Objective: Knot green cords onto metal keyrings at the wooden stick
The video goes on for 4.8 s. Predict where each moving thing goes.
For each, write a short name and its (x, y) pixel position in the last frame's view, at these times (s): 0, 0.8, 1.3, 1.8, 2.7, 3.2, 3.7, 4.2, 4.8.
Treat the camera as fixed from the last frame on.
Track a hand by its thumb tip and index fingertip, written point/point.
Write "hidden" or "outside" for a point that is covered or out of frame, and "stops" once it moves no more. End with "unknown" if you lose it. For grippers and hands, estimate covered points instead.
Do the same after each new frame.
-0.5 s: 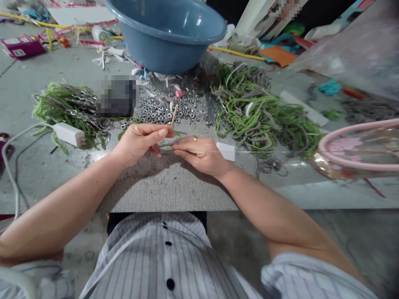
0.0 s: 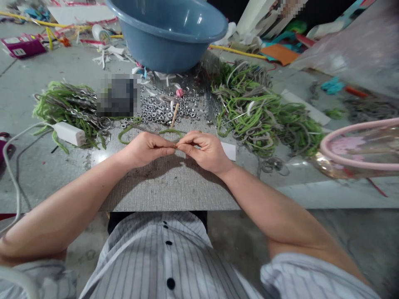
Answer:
thin white thread: (209, 142) (204, 128) (180, 149) (181, 148) (176, 134) (208, 143) (193, 147) (208, 132) (184, 137)
left hand: (175, 151)/(177, 153) (176, 154)/(175, 162) (177, 162)/(179, 162) (180, 161)/(182, 164) (163, 131)/(174, 102) (166, 147)/(177, 121) (171, 151)/(179, 148) (175, 155)/(174, 161) (175, 143)/(178, 146)
right hand: (176, 146)/(178, 153) (175, 147)/(178, 150) (183, 142)/(185, 143) (185, 140)/(187, 142) (187, 133)/(186, 135) (183, 141)/(181, 145) (179, 144)/(178, 151) (175, 146)/(178, 152) (200, 119)/(203, 128)

